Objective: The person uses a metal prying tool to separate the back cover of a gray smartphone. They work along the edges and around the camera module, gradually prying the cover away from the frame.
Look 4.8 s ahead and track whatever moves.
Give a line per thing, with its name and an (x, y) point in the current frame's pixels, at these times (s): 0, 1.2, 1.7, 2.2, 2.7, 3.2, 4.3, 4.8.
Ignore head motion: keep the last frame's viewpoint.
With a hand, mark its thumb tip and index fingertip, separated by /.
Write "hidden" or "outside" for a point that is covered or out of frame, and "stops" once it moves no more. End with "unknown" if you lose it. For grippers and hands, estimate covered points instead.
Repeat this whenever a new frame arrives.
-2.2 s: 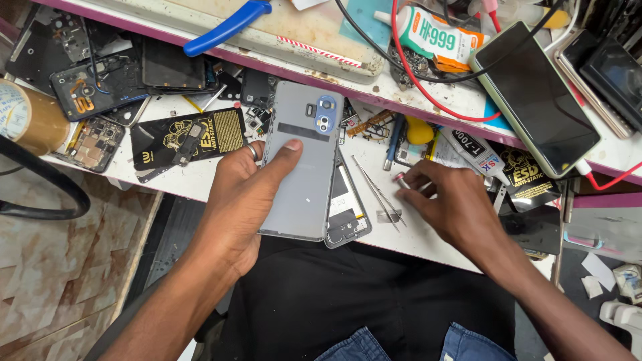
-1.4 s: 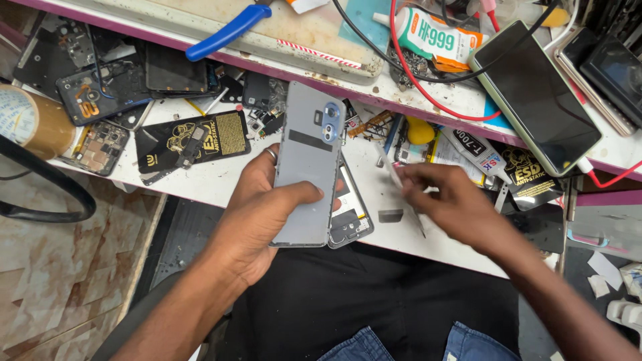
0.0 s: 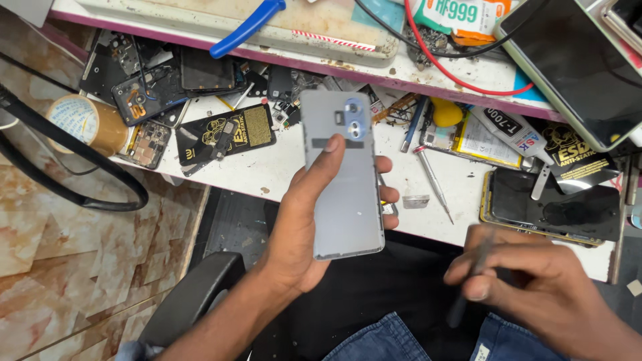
gray phone back cover: (342, 174) hidden (500, 180) (466, 182) (464, 188) (458, 194) (513, 180) (487, 183)
metal tweezers: (471, 279) (590, 269) (601, 260) (589, 262) (581, 272) (602, 275) (595, 285) (600, 291)
right hand: (464, 282)/(455, 272) (577, 271)/(595, 231) (594, 270)/(620, 251) (578, 273)/(598, 244) (569, 280)/(593, 262) (589, 277)/(610, 259) (598, 310)/(608, 289) (599, 306)/(622, 274)

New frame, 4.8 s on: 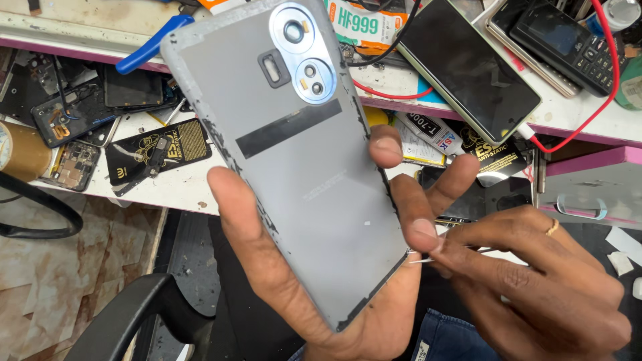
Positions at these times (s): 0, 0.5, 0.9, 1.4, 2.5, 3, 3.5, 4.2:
gray phone back cover: (296, 160) (285, 175) (296, 168) (279, 162) (296, 157) (303, 162) (319, 160) (324, 167)
metal tweezers: (446, 256) (445, 254) (462, 270) (472, 255) (472, 225) (478, 235) (482, 245) (484, 252)
left hand: (200, 196)/(334, 109) (208, 244)/(318, 128) (213, 246)/(349, 125) (202, 257)/(314, 138) (219, 213)/(311, 99) (227, 218)/(311, 106) (249, 207)/(328, 105) (255, 212)/(354, 116)
right hand: (439, 268)/(440, 235) (436, 250)/(449, 234) (448, 280)/(451, 252) (456, 262)/(457, 246) (471, 230)/(479, 208) (442, 245)/(462, 213) (463, 248)/(471, 229) (455, 248)/(475, 229)

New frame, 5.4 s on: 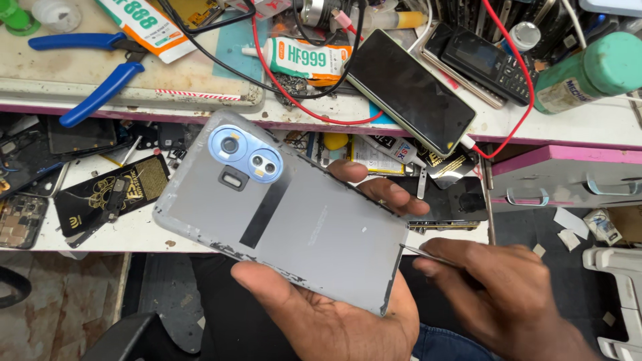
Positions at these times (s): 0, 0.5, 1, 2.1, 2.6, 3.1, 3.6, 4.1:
gray phone back cover: (284, 213) (285, 213) (276, 203) (274, 194) (267, 195) (263, 208) (262, 207) (256, 207)
metal tweezers: (441, 262) (431, 256) (448, 271) (407, 255) (417, 268) (416, 271) (411, 265) (411, 257)
left hand: (220, 274)/(296, 161) (232, 274)/(283, 157) (226, 258)/(282, 153) (216, 238)/(281, 145) (209, 241)/(273, 138) (200, 261)/(268, 158) (200, 258)/(266, 158) (198, 258)/(275, 155)
right hand: (420, 267)/(431, 247) (428, 265)/(438, 247) (429, 276)/(432, 257) (411, 271)/(402, 236) (407, 278)/(409, 250) (404, 270)/(420, 250) (401, 270)/(408, 250) (419, 266)/(413, 243)

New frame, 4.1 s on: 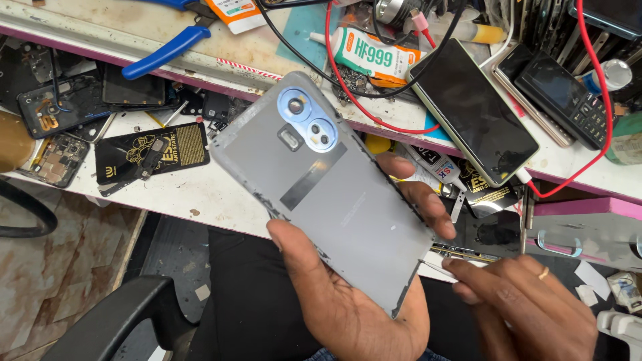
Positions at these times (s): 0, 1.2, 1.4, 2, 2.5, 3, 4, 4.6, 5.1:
gray phone back cover: (324, 196) (345, 194) (346, 193) (335, 201) (330, 202) (326, 204) (338, 193) (352, 190) (345, 194)
metal tweezers: (451, 278) (443, 278) (435, 283) (452, 289) (451, 293) (451, 293) (438, 287) (452, 300) (449, 297)
left hand: (261, 236)/(349, 147) (279, 221)/(358, 140) (282, 223)/(373, 146) (267, 232)/(343, 143) (264, 242)/(346, 146) (262, 247)/(347, 156) (273, 225)/(353, 143) (276, 193)/(409, 170) (276, 215)/(411, 184)
right hand: (458, 289)/(457, 264) (458, 298)/(449, 267) (449, 299)/(444, 274) (456, 297)/(457, 273) (459, 302)/(454, 278) (464, 305)/(461, 288) (460, 305)/(447, 277) (457, 294)/(450, 283) (458, 296)/(451, 283)

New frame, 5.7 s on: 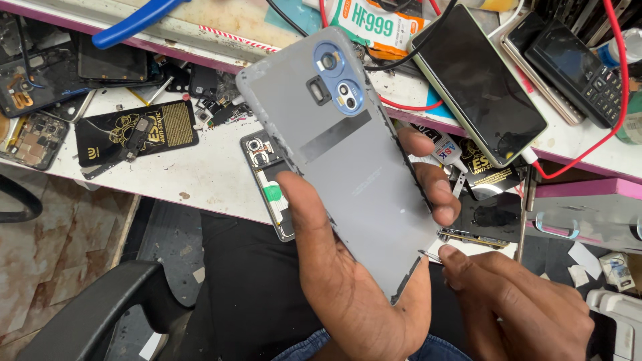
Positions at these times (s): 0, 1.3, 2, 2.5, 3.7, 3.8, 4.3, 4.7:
gray phone back cover: (341, 163) (322, 168) (316, 166) (334, 158) (253, 126) stops
metal tweezers: (439, 261) (445, 270) (443, 277) (448, 274) (478, 240) (480, 244) (477, 236) (465, 202)
left hand: (269, 186)/(382, 126) (255, 196)/(354, 127) (246, 226)/(368, 132) (262, 187)/(411, 164) (184, 146)/(272, 87) (187, 145)/(272, 87) (192, 137)/(276, 92) (189, 134)/(281, 94)
right hand: (454, 261)/(454, 257) (453, 272)/(451, 256) (452, 279)/(444, 262) (453, 278)/(451, 259) (487, 245)/(479, 244) (495, 246)/(485, 244) (447, 208)/(457, 199) (442, 192)/(444, 179)

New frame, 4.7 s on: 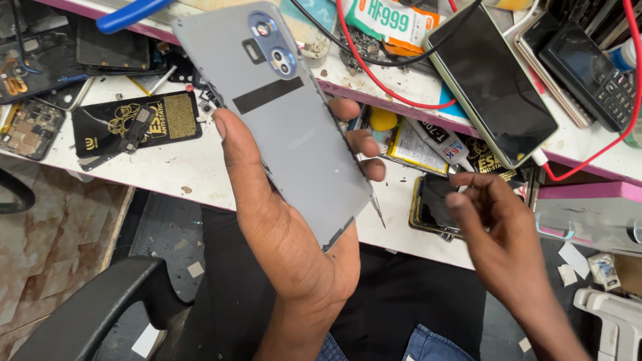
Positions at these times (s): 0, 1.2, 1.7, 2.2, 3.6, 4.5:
gray phone back cover: (276, 122) (337, 180) (359, 186) (332, 179) (355, 178) (341, 185)
metal tweezers: (475, 206) (482, 285) (492, 293) (489, 296) (498, 303) (493, 303)
left hand: (209, 129)/(305, 89) (258, 213)/(353, 119) (266, 205)/(398, 139) (245, 237)/(358, 135) (274, 244)/(390, 140) (274, 264)/(373, 143)
right hand: (453, 195)/(454, 182) (444, 293)/(440, 267) (447, 307)/(441, 291) (456, 312)/(441, 280) (452, 319)/(449, 293) (454, 331)/(444, 294)

